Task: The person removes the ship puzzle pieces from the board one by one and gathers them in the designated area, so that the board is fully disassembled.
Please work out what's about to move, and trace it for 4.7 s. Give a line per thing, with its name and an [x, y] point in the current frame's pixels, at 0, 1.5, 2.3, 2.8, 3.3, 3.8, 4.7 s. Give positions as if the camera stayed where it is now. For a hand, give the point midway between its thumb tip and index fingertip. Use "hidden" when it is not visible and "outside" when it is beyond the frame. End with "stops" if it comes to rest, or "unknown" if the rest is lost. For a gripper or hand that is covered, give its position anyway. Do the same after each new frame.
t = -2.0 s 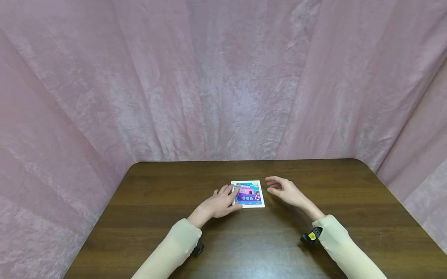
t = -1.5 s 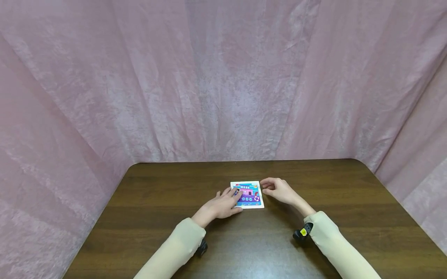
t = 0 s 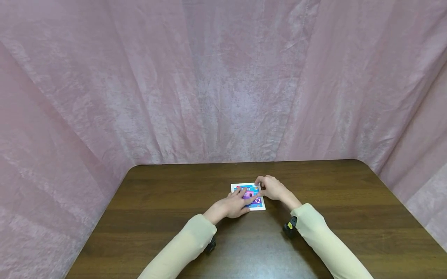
blue and yellow sky corner puzzle piece: [255, 188] [266, 185] [269, 186] stops
right hand: [254, 189] [265, 181] [267, 180] [268, 182] [268, 182] [267, 179] [253, 187]

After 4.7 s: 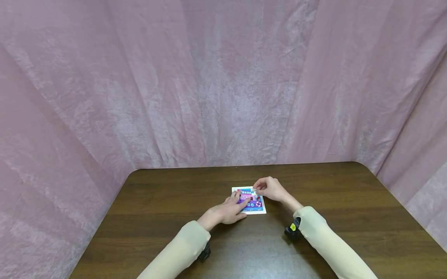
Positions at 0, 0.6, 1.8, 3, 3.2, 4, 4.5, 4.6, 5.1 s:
blue and pink ship windows puzzle piece: [247, 192] [246, 192] [250, 189] [265, 186] [268, 186] [278, 187] [282, 187] stops
right hand: [253, 190] [251, 193] [253, 186] [267, 181] [270, 182] [279, 182] [283, 182] stops

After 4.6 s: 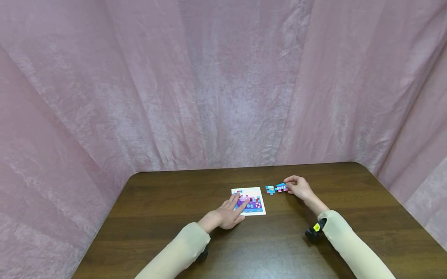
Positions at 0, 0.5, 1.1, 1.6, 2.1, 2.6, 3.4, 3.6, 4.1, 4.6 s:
right hand: [283, 183] [284, 184] [283, 185] [283, 183] [276, 183] [269, 184] [254, 191] [252, 193] [250, 192] [243, 192]

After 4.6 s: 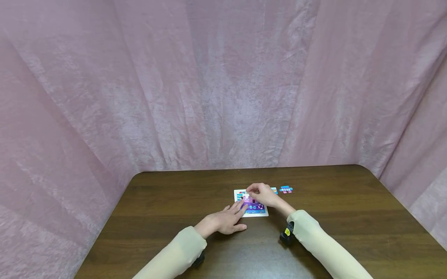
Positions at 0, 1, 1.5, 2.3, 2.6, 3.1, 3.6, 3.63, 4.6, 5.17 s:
red and teal striped corner puzzle piece: [240, 195] [240, 195] [241, 195] [241, 195] [241, 193] [249, 192] [258, 192] [258, 192] [274, 189] [283, 187]
right hand: [246, 192] [243, 192] [243, 192] [240, 193] [241, 190] [249, 186] [257, 185] [257, 185] [273, 183] [282, 181]

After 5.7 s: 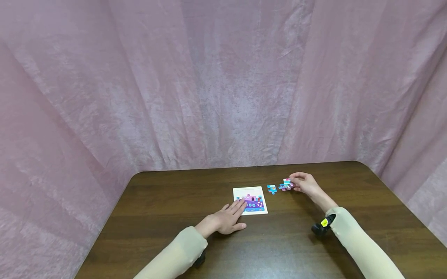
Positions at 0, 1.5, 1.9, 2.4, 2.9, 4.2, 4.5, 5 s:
right hand: [287, 178] [297, 181] [295, 180] [283, 182] [273, 186] [258, 197] stops

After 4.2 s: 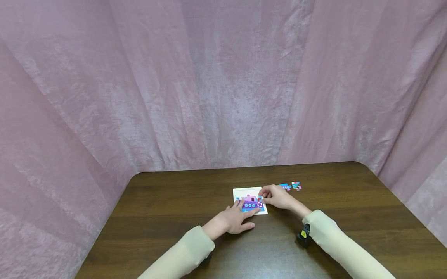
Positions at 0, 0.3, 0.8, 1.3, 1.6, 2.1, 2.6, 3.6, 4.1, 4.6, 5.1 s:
pink and purple ship door puzzle piece: [258, 199] [258, 199] [257, 199] [258, 197] [259, 196] [265, 196] [271, 198] [275, 201] [274, 202] hidden hidden
right hand: [258, 198] [258, 198] [258, 197] [258, 195] [259, 193] [265, 191] [270, 193] [275, 198] [273, 199] [264, 200] [259, 202]

